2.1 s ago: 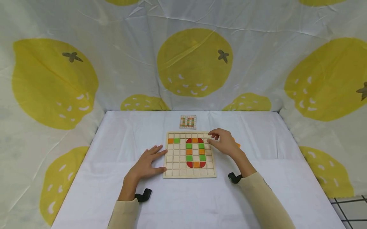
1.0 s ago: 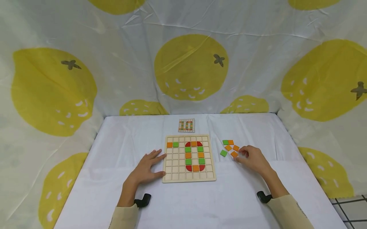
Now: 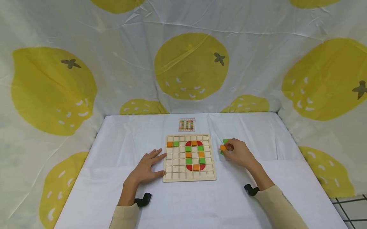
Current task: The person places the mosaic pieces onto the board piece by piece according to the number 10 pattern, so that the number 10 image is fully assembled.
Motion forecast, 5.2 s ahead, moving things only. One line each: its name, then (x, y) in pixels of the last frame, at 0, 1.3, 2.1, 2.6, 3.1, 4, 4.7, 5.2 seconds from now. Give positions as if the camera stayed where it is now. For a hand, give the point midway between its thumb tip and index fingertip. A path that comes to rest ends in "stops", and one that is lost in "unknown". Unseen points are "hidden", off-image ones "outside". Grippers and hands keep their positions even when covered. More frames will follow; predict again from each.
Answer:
orange square tile: (222, 148) (175, 149) stops
green square tile: (222, 153) (222, 153) (222, 153) (222, 153) (222, 153) (221, 150) (184, 150) (175, 155)
right hand: (220, 150) (172, 150) (177, 149) (195, 147) (216, 152) (219, 152) (182, 152) (172, 157)

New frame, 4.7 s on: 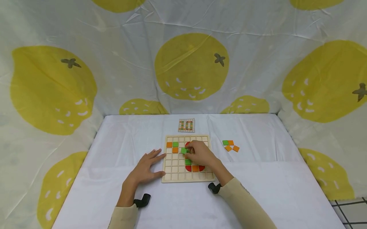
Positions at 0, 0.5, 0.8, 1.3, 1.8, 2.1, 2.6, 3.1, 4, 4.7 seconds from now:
green square tile: (183, 151) (174, 156) stops
orange square tile: (236, 149) (236, 149) (236, 149) (236, 149) (236, 149) (236, 149) (236, 149) (237, 149) (207, 148) (176, 162)
right hand: (181, 153) (172, 157) (172, 157) (177, 155) (203, 148) (220, 148) (231, 149) (233, 151) (202, 150) (170, 164)

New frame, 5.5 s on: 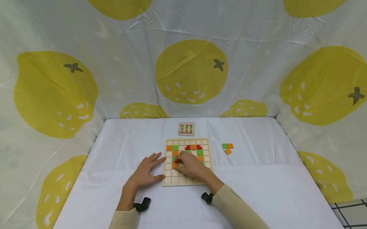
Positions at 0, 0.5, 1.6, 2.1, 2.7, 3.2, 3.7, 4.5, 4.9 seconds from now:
green square tile: (225, 146) (225, 146) (226, 145) (227, 147) (218, 147) (191, 158) (175, 171) stops
right hand: (170, 167) (181, 158) (220, 145) (222, 147) (214, 148) (186, 160) (170, 172) (170, 173) (189, 160)

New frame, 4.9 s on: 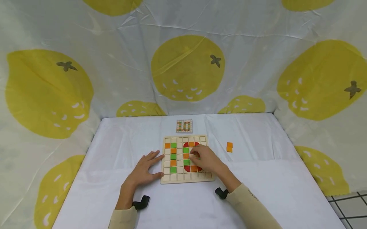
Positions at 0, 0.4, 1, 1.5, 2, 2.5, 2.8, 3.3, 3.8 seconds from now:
orange square tile: (229, 149) (230, 149) (230, 149) (232, 150) (228, 146) (206, 147) (192, 153) (171, 168) (166, 171)
right hand: (187, 157) (210, 149) (228, 148) (230, 153) (225, 149) (203, 149) (189, 155) (167, 169) (162, 172)

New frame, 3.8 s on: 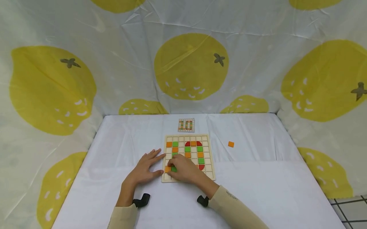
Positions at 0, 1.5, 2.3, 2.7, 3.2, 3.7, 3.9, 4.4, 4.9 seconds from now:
orange square tile: (231, 144) (231, 144) (231, 144) (231, 144) (226, 144) (205, 150) (195, 153) (181, 168) (181, 168)
right hand: (164, 171) (192, 153) (225, 144) (228, 146) (222, 146) (200, 151) (191, 155) (176, 169) (177, 170)

